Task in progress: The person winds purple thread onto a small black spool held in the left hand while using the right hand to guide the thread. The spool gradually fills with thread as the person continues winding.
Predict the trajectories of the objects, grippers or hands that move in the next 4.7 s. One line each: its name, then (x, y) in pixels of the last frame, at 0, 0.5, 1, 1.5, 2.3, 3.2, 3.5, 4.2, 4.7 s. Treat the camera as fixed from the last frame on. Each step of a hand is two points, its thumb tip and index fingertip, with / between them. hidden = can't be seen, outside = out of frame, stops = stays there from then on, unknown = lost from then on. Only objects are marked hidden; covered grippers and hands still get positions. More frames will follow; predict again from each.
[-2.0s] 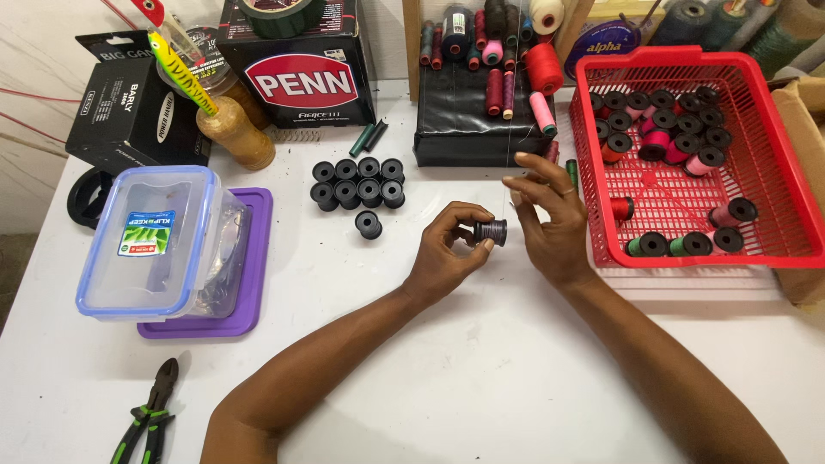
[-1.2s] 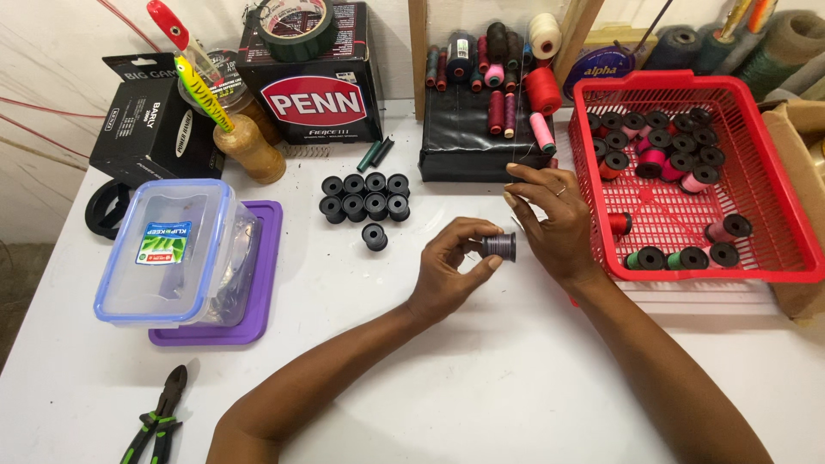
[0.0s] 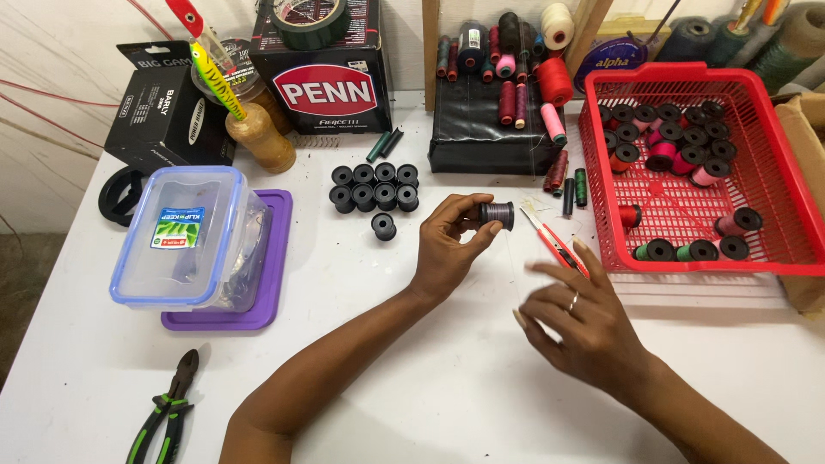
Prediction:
small black spool with purple thread: (498, 215) (494, 233) (497, 244) (488, 238) (495, 243) stops
left hand: (497, 225)/(491, 199) (492, 242)/(490, 218) (497, 254)/(493, 226) (489, 248)/(484, 223) (495, 254)/(490, 227) (499, 256)/(494, 230) (501, 259)/(497, 236) (495, 252)/(488, 228) (498, 256)/(493, 231)
right hand: (518, 309)/(528, 318) (533, 306)/(539, 305) (528, 146)/(526, 150) (507, 257)/(512, 256) (507, 202)/(510, 199) (525, 274)/(527, 280) (523, 204)/(534, 207) (500, 269)/(506, 270) (530, 263)/(533, 274)

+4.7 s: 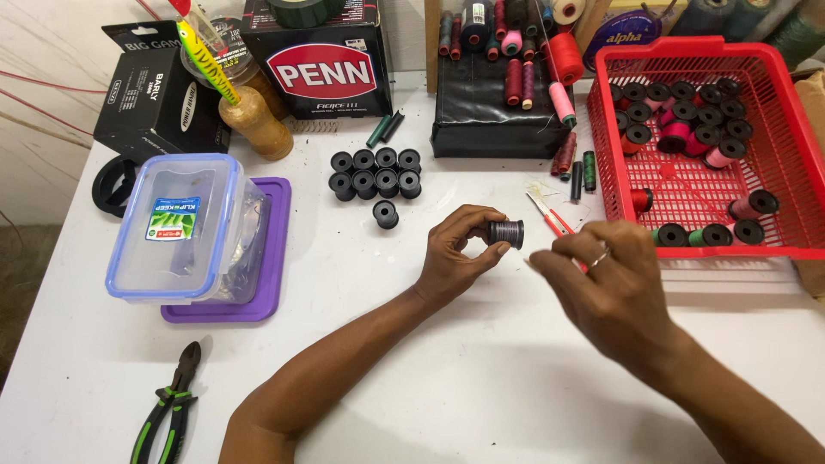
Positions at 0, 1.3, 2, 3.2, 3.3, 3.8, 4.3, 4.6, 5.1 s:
right hand: (541, 252)/(545, 264) (527, 285)/(525, 285) (527, 153)/(532, 152) (534, 221)/(539, 229) (523, 194)/(545, 199) (512, 211)/(511, 209) (526, 277)/(525, 276) (537, 205)/(538, 208) (514, 214)/(515, 210)

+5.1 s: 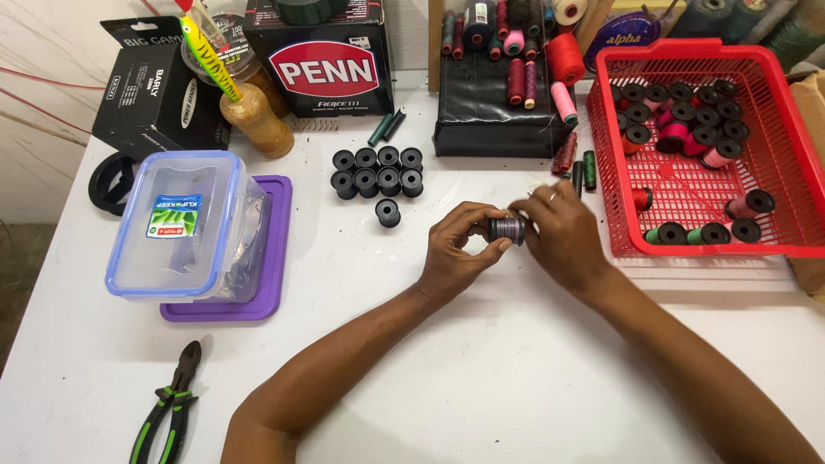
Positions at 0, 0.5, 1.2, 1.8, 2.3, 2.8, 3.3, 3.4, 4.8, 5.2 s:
right hand: (516, 212)/(517, 209) (533, 278)/(531, 283) (526, 157)/(530, 159) (513, 269)/(515, 267) (539, 212)/(544, 218) (513, 195)/(515, 193) (525, 281)/(523, 276) (533, 278)/(532, 278) (517, 290)/(515, 283) (538, 226)/(559, 230)

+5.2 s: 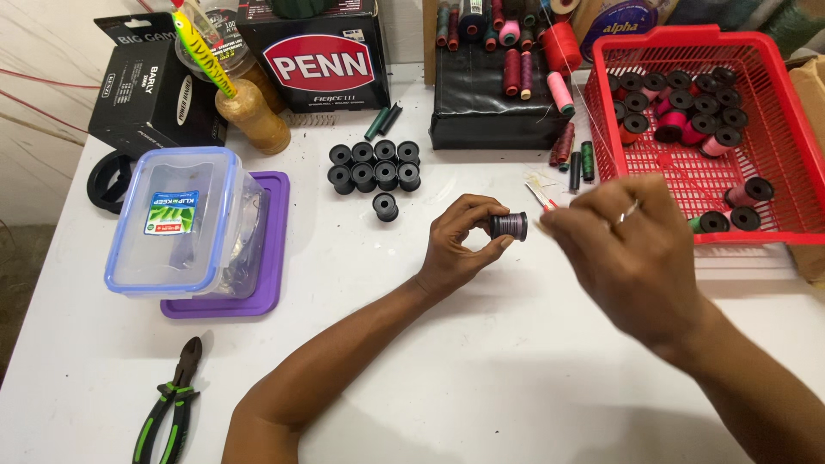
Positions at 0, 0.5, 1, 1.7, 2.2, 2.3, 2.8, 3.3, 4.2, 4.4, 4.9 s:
right hand: (534, 217)/(555, 220) (513, 152)/(522, 153) (511, 266)/(511, 261) (521, 156)/(530, 158) (514, 233)/(520, 234) (506, 254)/(508, 252) (538, 213)/(545, 213) (514, 177)/(514, 180) (534, 213)/(540, 217) (523, 171)/(532, 174) (512, 214)/(516, 214)

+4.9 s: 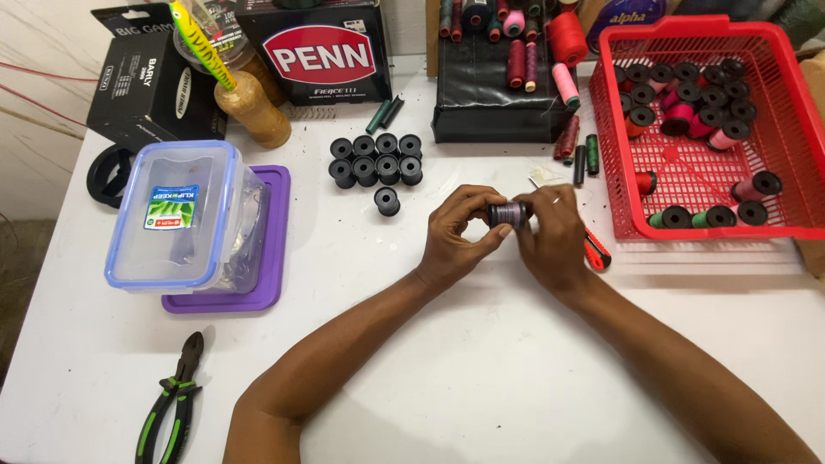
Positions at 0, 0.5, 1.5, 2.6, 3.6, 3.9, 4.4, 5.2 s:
right hand: (514, 207)/(519, 207) (529, 253)/(530, 250) (513, 216)/(520, 220) (511, 165)/(516, 171) (528, 254)/(535, 256) (537, 177)/(546, 182) (512, 197)/(516, 197) (542, 208)/(548, 210)

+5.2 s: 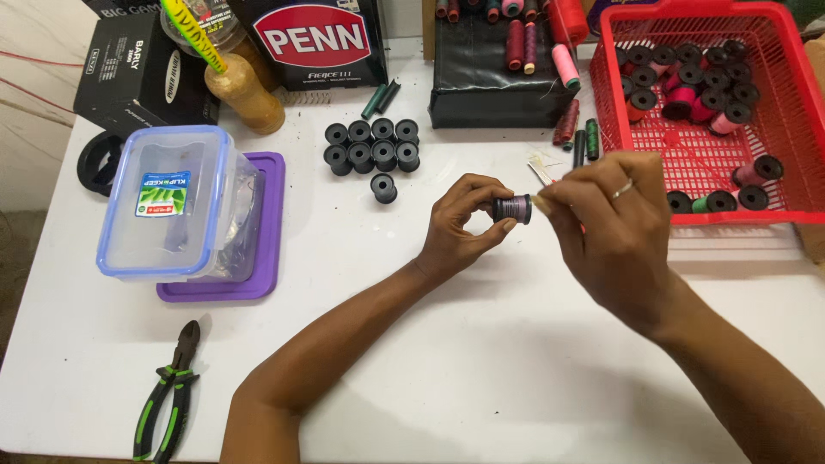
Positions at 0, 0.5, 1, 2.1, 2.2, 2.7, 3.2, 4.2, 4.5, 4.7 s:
small black spool with purple thread: (512, 209) (507, 210) (507, 202) (508, 210) (508, 207) (514, 203) (520, 209) (521, 202) (528, 214) (532, 216)
left hand: (513, 222)/(510, 194) (508, 222)/(505, 193) (508, 215)/(502, 188) (510, 222)/(505, 193) (510, 220)/(505, 191) (510, 216)/(512, 190) (516, 219)/(516, 204) (513, 214)/(521, 211) (517, 220)/(527, 228) (521, 222)/(530, 233)
right hand: (541, 191)/(548, 194) (507, 153)/(514, 163) (507, 241)/(507, 241) (512, 155)/(514, 159) (514, 182)/(515, 181) (534, 248)/(535, 249) (541, 141)/(554, 149) (552, 230)/(558, 231) (545, 166)/(552, 174) (537, 166)/(538, 175)

